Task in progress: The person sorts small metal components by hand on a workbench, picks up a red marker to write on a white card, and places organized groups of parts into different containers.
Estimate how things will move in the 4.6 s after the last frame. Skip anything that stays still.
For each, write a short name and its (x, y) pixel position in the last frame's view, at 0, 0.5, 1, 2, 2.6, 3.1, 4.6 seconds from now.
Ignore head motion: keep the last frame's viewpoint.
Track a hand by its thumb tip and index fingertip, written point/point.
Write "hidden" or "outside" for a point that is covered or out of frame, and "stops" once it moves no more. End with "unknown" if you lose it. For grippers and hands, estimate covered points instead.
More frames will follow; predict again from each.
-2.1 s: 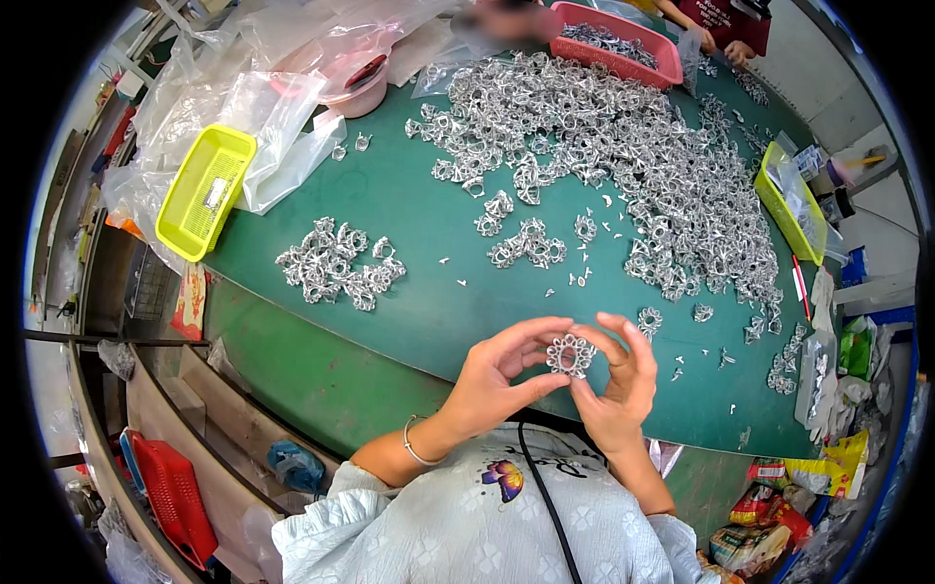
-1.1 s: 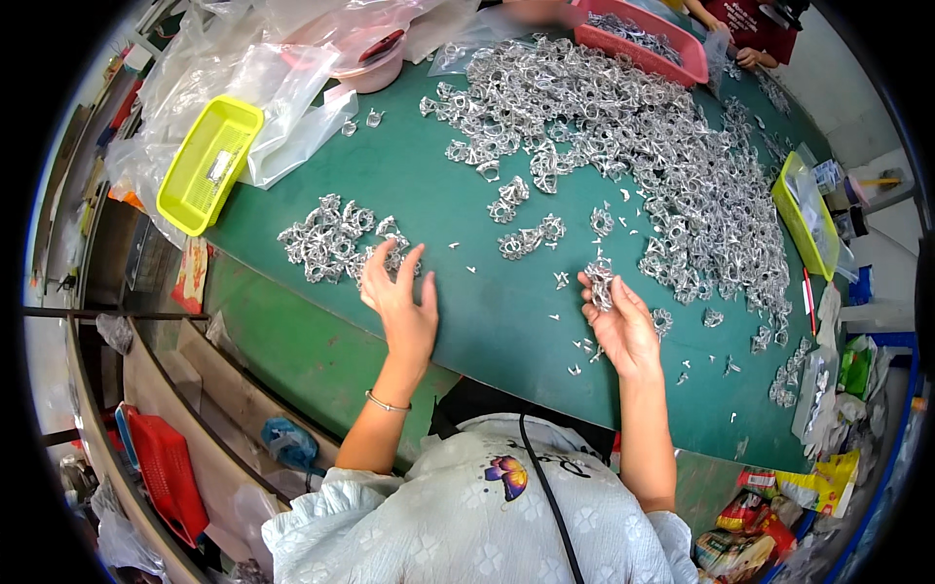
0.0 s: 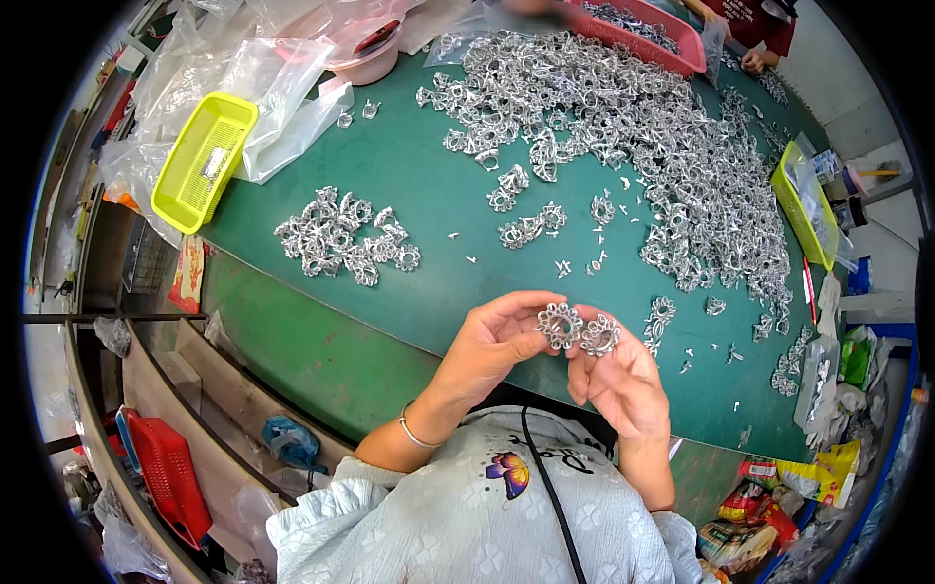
silver flower-shaped metal part: (560, 324) (566, 343) (564, 346) (517, 318) (431, 239) stops
silver flower-shaped metal part: (599, 336) (603, 344) (582, 352) (539, 321) (459, 296) (401, 279) (401, 279)
silver flower-shaped metal part: (511, 235) (511, 235) (511, 235) (511, 235) (511, 235) (549, 259) (561, 322)
silver flower-shaped metal part: hidden hidden hidden hidden (555, 248) (597, 278) (615, 327)
left hand: (546, 339)/(560, 299) (556, 362)/(567, 312) (565, 372)/(577, 323) (540, 346)/(548, 309) (457, 275)/(451, 243) (531, 258)/(547, 240) (529, 313)/(575, 300)
right hand: (606, 347)/(579, 308) (574, 368)/(580, 321) (574, 371)/(592, 318) (539, 333)/(548, 300) (554, 260)/(559, 238) (609, 285)/(597, 272) (600, 350)/(611, 309)

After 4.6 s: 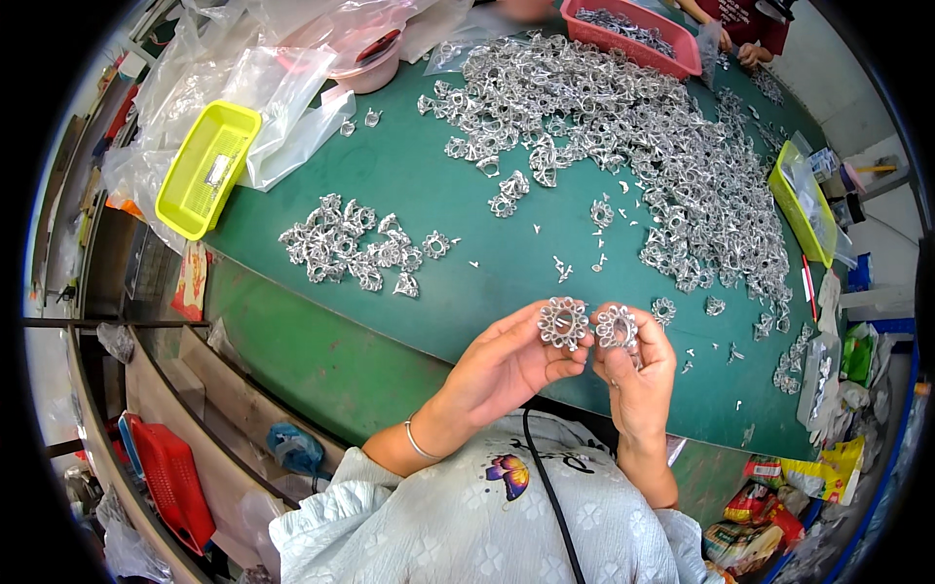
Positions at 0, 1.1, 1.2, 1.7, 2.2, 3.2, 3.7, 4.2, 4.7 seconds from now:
silver flower-shaped metal part: (562, 323) (563, 338) (562, 337) (557, 325) (524, 308) hidden hidden hidden hidden
silver flower-shaped metal part: (615, 327) (612, 339) (610, 339) (602, 332) (559, 317) hidden hidden hidden hidden
silver flower-shaped metal part: hidden hidden hidden hidden hidden hidden (611, 343) (590, 340) (585, 333)
silver flower-shaped metal part: (663, 310) (663, 310) (663, 310) (663, 310) (663, 310) (663, 311) (646, 367) (634, 342) (629, 350)
left hand: (531, 315)/(576, 301) (531, 323)/(577, 311) (528, 325)/(575, 313) (548, 339)/(564, 301) (530, 331)/(552, 292) (432, 274)/(441, 261) (595, 351)/(606, 322) (578, 332)/(599, 320) (585, 354)/(590, 314)
right hand: (601, 350)/(611, 310) (589, 373)/(609, 315) (585, 374)/(607, 314) (576, 361)/(599, 313) (565, 332)/(571, 303) (656, 323)/(672, 308) (614, 355)/(627, 334) (649, 334)/(638, 316) (623, 352)/(623, 333)

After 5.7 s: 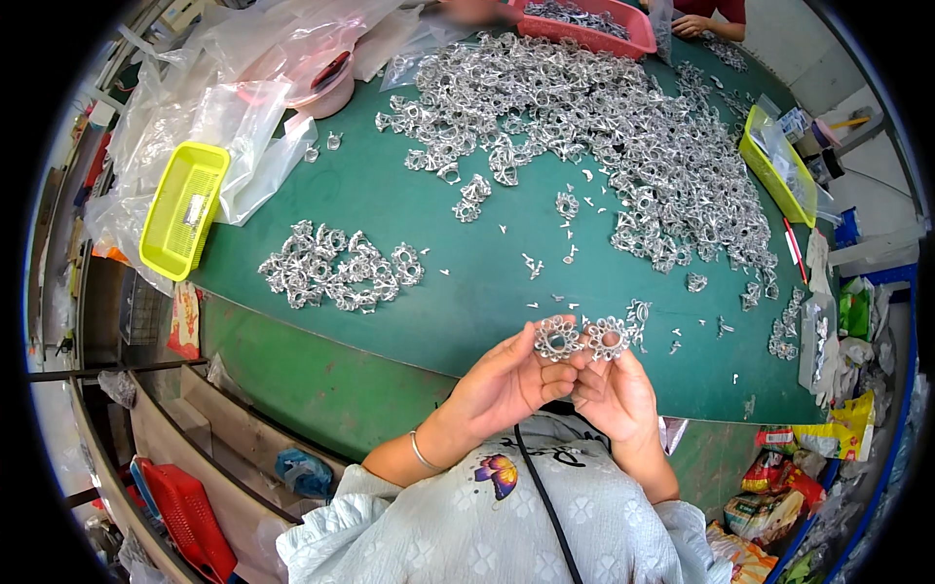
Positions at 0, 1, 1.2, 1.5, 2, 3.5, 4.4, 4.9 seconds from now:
silver flower-shaped metal part: (557, 339) (553, 341) (553, 343) (553, 344) (447, 293) hidden hidden hidden
silver flower-shaped metal part: (606, 337) (605, 340) (604, 341) (605, 343) (634, 316) hidden hidden hidden
left hand: (519, 320)/(571, 317) (511, 323)/(564, 325) (514, 328)/(563, 328) (515, 327)/(564, 327) (456, 299)/(447, 273) (424, 319)/(425, 301) (428, 325)/(429, 305) (429, 328)/(428, 308)
right hand: (608, 334)/(595, 335) (606, 337)/(595, 338) (608, 337)/(597, 339) (603, 339)/(585, 337) (622, 319)/(628, 301) (697, 109)/(707, 101) (688, 101)/(691, 95) (672, 108)/(675, 99)

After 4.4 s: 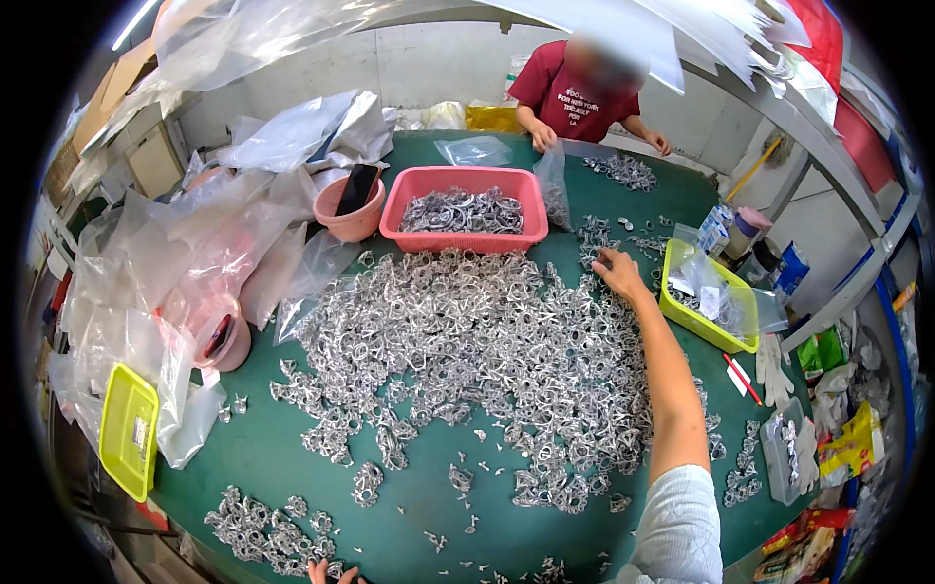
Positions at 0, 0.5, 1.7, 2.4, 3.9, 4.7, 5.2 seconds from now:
silver flower-shaped metal part: hidden hidden hidden hidden hidden (562, 566) (524, 578)
silver flower-shaped metal part: hidden hidden hidden hidden (616, 558) outside outside
left hand: (358, 582)/(352, 571) (359, 583)/(352, 573) (364, 582)/(358, 570) (367, 579)/(358, 568) (351, 566)/(341, 557) outside/(544, 550) outside/(525, 560)
right hand: (591, 265)/(595, 253) (574, 285)/(577, 268) (571, 321)/(578, 307) (571, 399)/(581, 386) (591, 519)/(588, 502) (614, 535)/(583, 529) (599, 548)/(579, 544)

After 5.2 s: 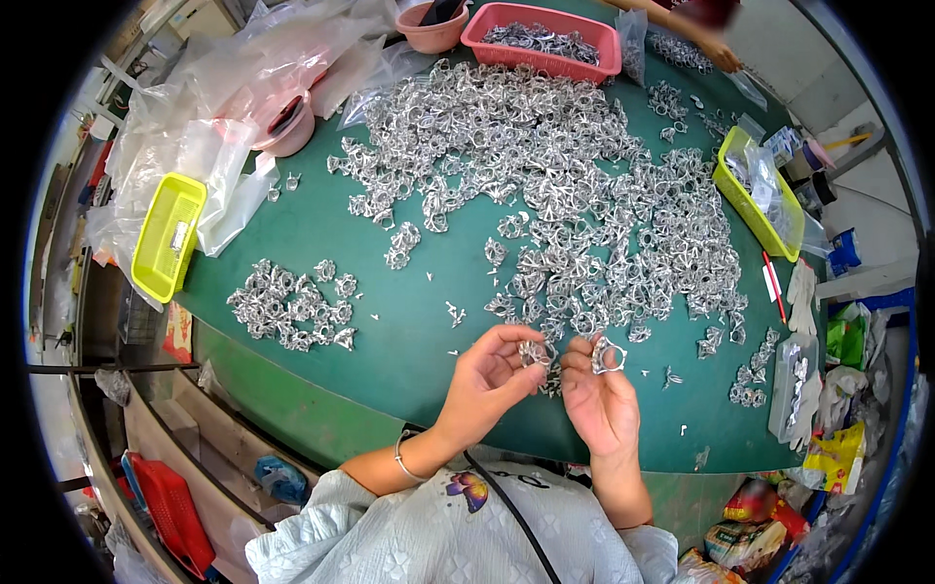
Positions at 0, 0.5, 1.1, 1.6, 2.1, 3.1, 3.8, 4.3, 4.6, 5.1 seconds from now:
silver flower-shaped metal part: (535, 355) (501, 372) (497, 389) (497, 393) (498, 398) hidden (671, 422) (597, 414) (585, 412) (521, 383)
silver flower-shaped metal part: (606, 356) (574, 371) (560, 390) (560, 394) (564, 400) (757, 443) stops
left hand: (540, 374)/(542, 333) (517, 394)/(514, 341) (511, 426)/(511, 359) (508, 433)/(513, 363) (504, 431)/(515, 371) (566, 418)/(585, 389) (588, 435)/(608, 399) (565, 425)/(570, 377) (558, 432)/(563, 379) (521, 389)/(533, 357)
right hand: (615, 351)/(597, 339) (584, 373)/(573, 350) (550, 416)/(580, 369) (552, 419)/(578, 376) (564, 412)/(564, 372) (756, 445)/(762, 447) (659, 415)/(662, 394) (569, 433)/(605, 392) (563, 434)/(601, 386) (538, 418)/(560, 361)

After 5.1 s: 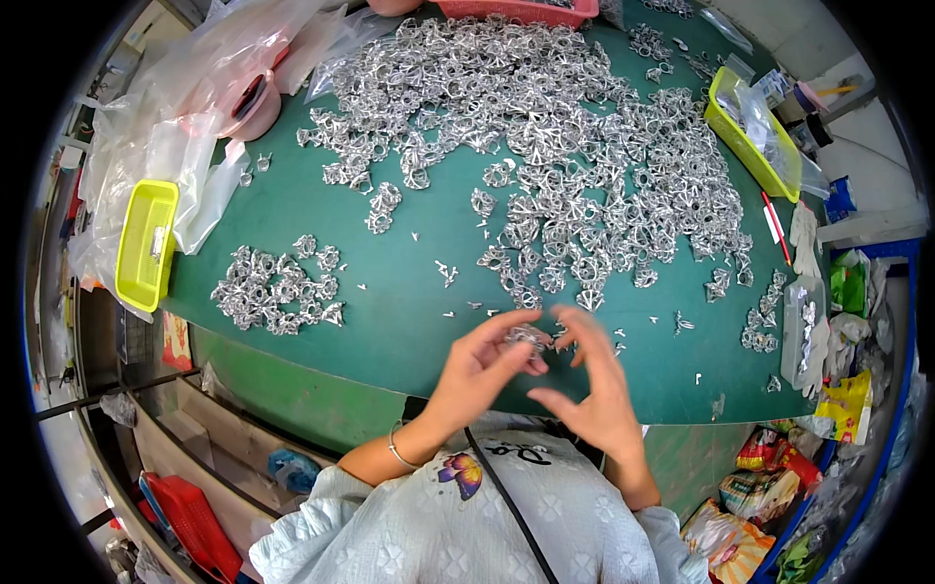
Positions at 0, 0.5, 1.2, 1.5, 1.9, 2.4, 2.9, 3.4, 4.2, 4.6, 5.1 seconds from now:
silver flower-shaped metal part: (527, 340) (437, 335) (347, 328) stops
silver flower-shaped metal part: hidden hidden (531, 336) (534, 335) (532, 335) (521, 328) (390, 299) (365, 303) stops
silver flower-shaped metal part: hidden (558, 289) (579, 334) (580, 342) (578, 343) (593, 327) (511, 319) (437, 311) (390, 284) stops
silver flower-shaped metal part: hidden hidden (529, 302) (529, 302) (529, 302) (529, 302) (529, 302) (529, 304) (563, 318) (576, 317) (581, 337)
silver flower-shaped metal part: hidden (493, 258) (493, 258) (493, 258) (493, 258) (493, 258) (493, 258) (493, 258) (493, 258) (504, 259) (527, 314)
left hand: (527, 347)/(536, 311) (359, 310)/(352, 293) (516, 325)/(535, 319) (519, 329)/(541, 331) (517, 332)/(540, 330) (512, 333)/(511, 319) (391, 311)/(386, 304) (410, 328)/(406, 306) (472, 285)/(464, 250) (499, 270)/(498, 257) (518, 319)/(527, 303)
right hand: (549, 377)/(566, 312) (565, 297)/(568, 287) (582, 338)/(576, 323) (576, 340)/(571, 320) (577, 341)/(569, 322) (596, 325)/(598, 325) (474, 351)/(480, 332) (535, 319)/(543, 293) (569, 329)/(569, 300) (588, 326)/(581, 303) (583, 340)/(578, 321)

